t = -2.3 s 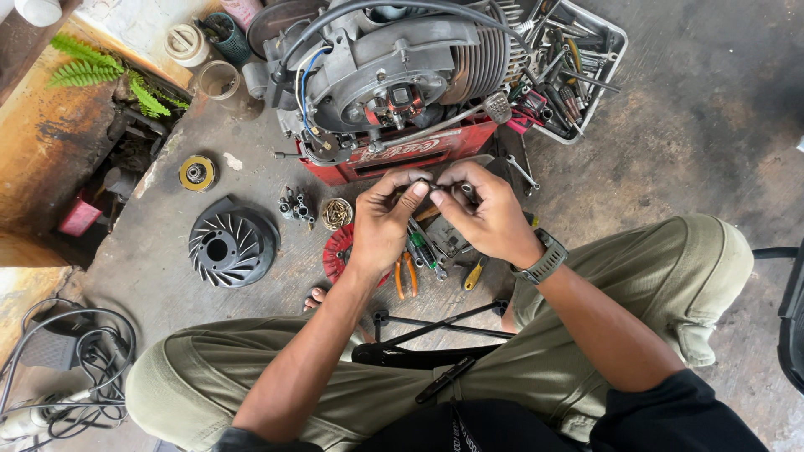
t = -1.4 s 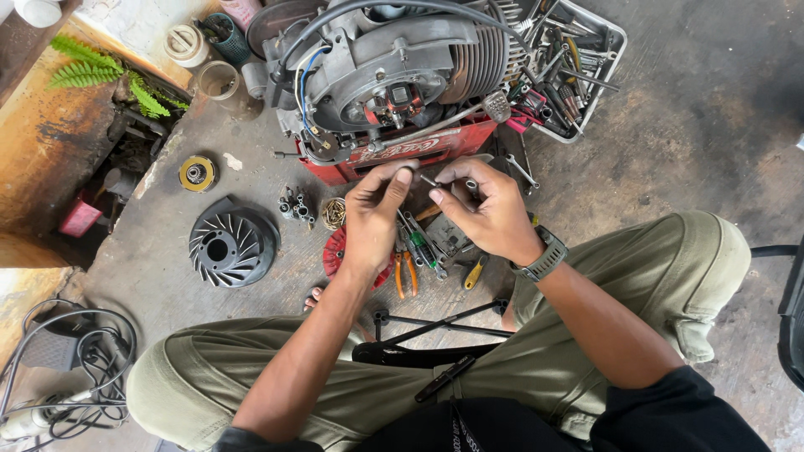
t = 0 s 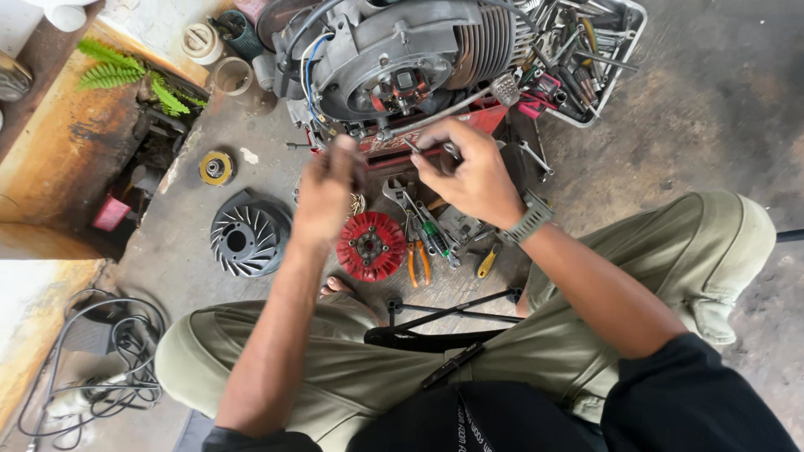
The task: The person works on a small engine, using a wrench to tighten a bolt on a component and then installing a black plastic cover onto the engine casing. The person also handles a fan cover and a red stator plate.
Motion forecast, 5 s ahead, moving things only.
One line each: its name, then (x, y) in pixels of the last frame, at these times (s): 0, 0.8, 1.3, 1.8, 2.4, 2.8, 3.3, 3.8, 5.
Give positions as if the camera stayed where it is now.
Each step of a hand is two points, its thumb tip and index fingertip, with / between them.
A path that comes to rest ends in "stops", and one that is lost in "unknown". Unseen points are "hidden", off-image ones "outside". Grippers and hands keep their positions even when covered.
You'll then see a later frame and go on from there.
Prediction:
left hand: (346, 140)/(368, 166) (256, 65)/(255, 52) (299, 86)/(264, 78) (299, 84)/(266, 80) (294, 86)/(262, 81) stops
right hand: (417, 154)/(420, 141) (341, 106)/(344, 100) (326, 104)/(327, 99) (324, 101)/(326, 96) (323, 103)/(325, 98) (322, 104)/(319, 99) (330, 109)/(321, 98) (318, 100)/(327, 95) (327, 102)/(333, 93)

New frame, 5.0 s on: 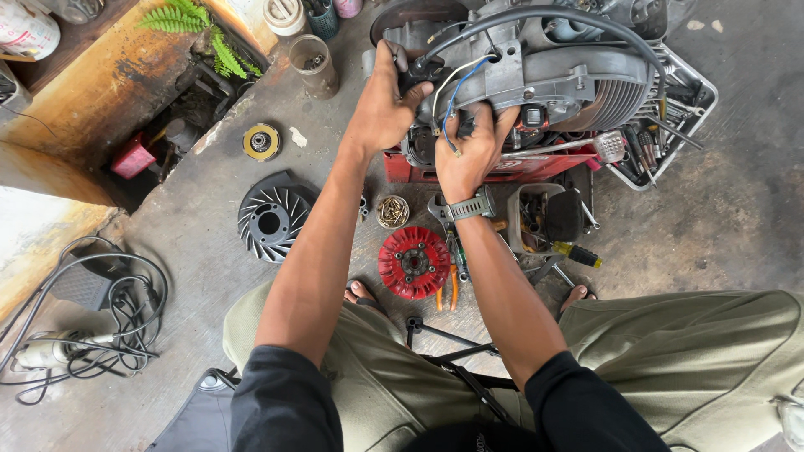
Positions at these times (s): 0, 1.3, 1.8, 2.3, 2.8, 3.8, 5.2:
silver socket wrench: hidden hidden hidden hidden (517, 157) (502, 215) hidden
left hand: (426, 84)/(401, 71) (420, 93)/(404, 65) (422, 100)/(405, 66) (425, 99)/(405, 68) (372, 65)/(393, 56) (485, 226)/(490, 219) (427, 75)/(416, 76)
right hand: (456, 115)/(466, 108) (452, 114)/(464, 108) (451, 114)/(467, 105) (450, 119)/(463, 106) (507, 152)/(502, 134) (506, 207)/(502, 200) (462, 119)/(488, 110)

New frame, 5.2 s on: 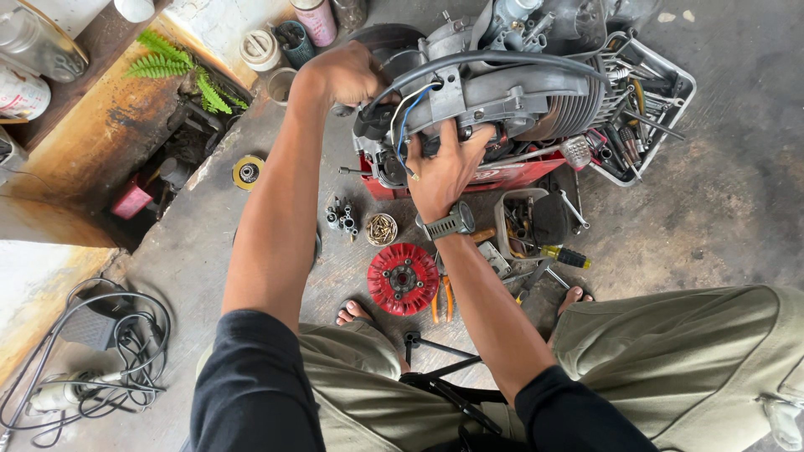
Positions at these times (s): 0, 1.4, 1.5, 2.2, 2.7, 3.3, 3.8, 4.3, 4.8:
silver socket wrench: hidden hidden hidden hidden hidden (540, 205) (581, 220) (620, 206) (593, 200)
left hand: (385, 99)/(375, 101) (389, 99)/(394, 96) (387, 98)/(385, 97) (391, 98)/(399, 90) (391, 96)/(406, 62) (386, 202)/(386, 204) (484, 252)/(474, 248) (489, 259)/(486, 257) (506, 253)/(497, 246)
right hand: (415, 141)/(438, 130) (414, 139)/(441, 132) (414, 139)/(441, 131) (416, 141)/(441, 128) (413, 134)/(436, 136) (540, 209)/(522, 198) (572, 212)/(567, 200) (617, 199)/(621, 187) (587, 199)/(590, 188)

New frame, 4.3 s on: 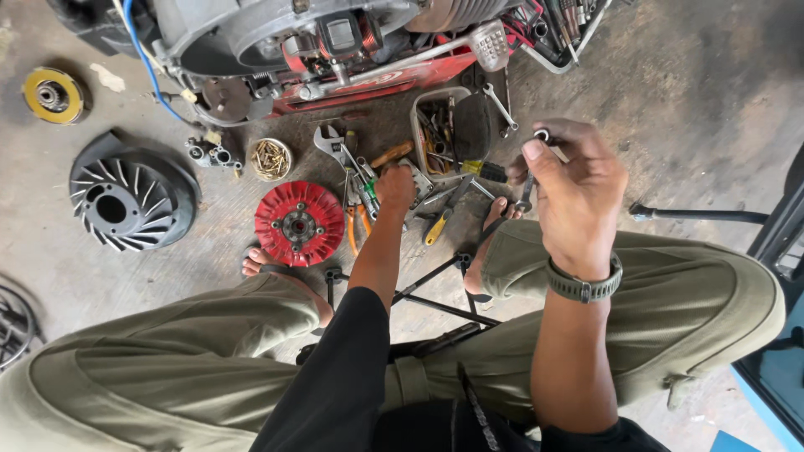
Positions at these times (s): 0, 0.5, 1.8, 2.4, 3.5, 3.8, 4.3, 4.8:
silver socket wrench: (536, 153) (503, 141) (456, 278) (459, 298) (467, 316) (469, 308) (461, 313) (461, 309)
small dark bolt: hidden hidden (393, 279) (396, 302) (399, 316) (408, 314) (404, 308) (401, 305)
small steel spanner: hidden hidden (330, 306) (341, 330) (342, 347) (342, 349) (342, 339) (341, 334)
left hand: (408, 181)/(406, 178) (424, 176)/(416, 167) (379, 280)/(383, 276) (388, 307)/(388, 301) (394, 320)/(389, 315) (394, 321)/(393, 316) (393, 313)/(388, 308) (390, 306)/(386, 302)
right hand: (533, 143)/(539, 124) (496, 140)/(501, 124) (412, 281)/(398, 274) (414, 298)/(414, 300) (414, 312)/(409, 304) (417, 309)/(425, 302) (411, 308)/(412, 298) (412, 305)/(403, 297)

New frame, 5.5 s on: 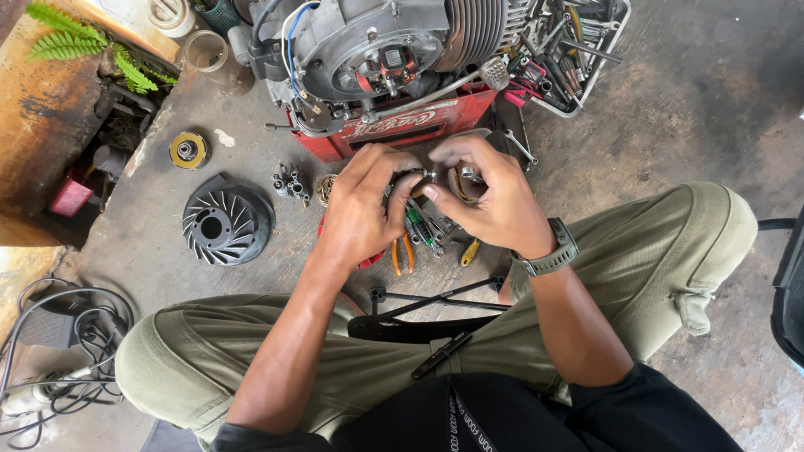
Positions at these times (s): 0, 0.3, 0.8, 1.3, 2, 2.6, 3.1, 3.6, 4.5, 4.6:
silver socket wrench: (469, 173) (469, 175) (466, 176) (464, 173) (466, 177) (465, 175) (458, 173) (461, 178) (461, 156) (450, 161)
small dark bolt: (427, 173) (430, 174) (426, 174) (428, 173) (426, 172) (429, 173) (427, 172) (422, 172) (401, 167) (403, 170)
small steel spanner: (388, 193) (390, 194) (392, 193) (392, 192) (391, 191) (394, 190) (394, 188) (385, 185) (370, 182) (374, 181)
left hand: (419, 174)/(419, 169) (423, 174)/(421, 169) (423, 174)/(421, 172) (423, 175)/(421, 170) (419, 173)/(419, 170) (420, 172)/(420, 169) (417, 170)/(417, 165) (420, 172)/(415, 174) (388, 167)/(390, 174) (390, 168)/(396, 171)
right hand: (432, 183)/(431, 151) (434, 185)/(431, 163) (437, 177)/(428, 171) (431, 183)/(428, 166) (441, 170)/(428, 174) (436, 179)/(430, 163) (433, 181)/(427, 165) (431, 179)/(420, 176) (437, 171)/(439, 159) (435, 174)/(438, 168)

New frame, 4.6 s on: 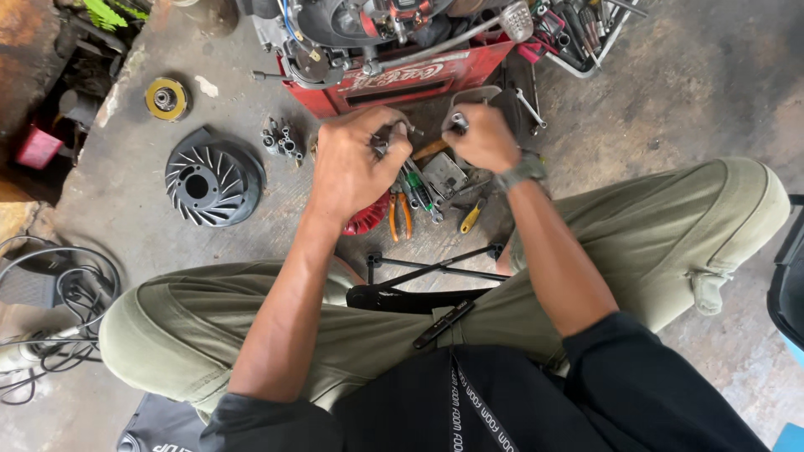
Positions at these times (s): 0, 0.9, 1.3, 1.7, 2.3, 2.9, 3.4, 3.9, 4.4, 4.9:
silver socket wrench: (457, 121) (468, 71) (455, 117) (463, 119) (468, 120) (455, 125) (454, 125) (450, 119) stops
small steel spanner: (379, 142) (386, 158) (374, 146) (376, 146) (380, 148) (375, 149) (375, 146) (374, 141) stops
left hand: (399, 128)/(405, 131) (411, 146)/(405, 140) (417, 135)/(418, 116) (411, 131)/(411, 122) (416, 137)/(414, 125) (410, 134)/(410, 124) (407, 131)/(408, 122) stops
right hand: (441, 135)/(443, 128) (435, 77)/(436, 101) (419, 127)/(418, 130) (429, 135)/(423, 115) (431, 137)/(427, 118) (423, 138)/(417, 122) (426, 125)/(413, 136) (424, 131)/(410, 121) (421, 130)/(410, 125) (424, 128)/(412, 127)

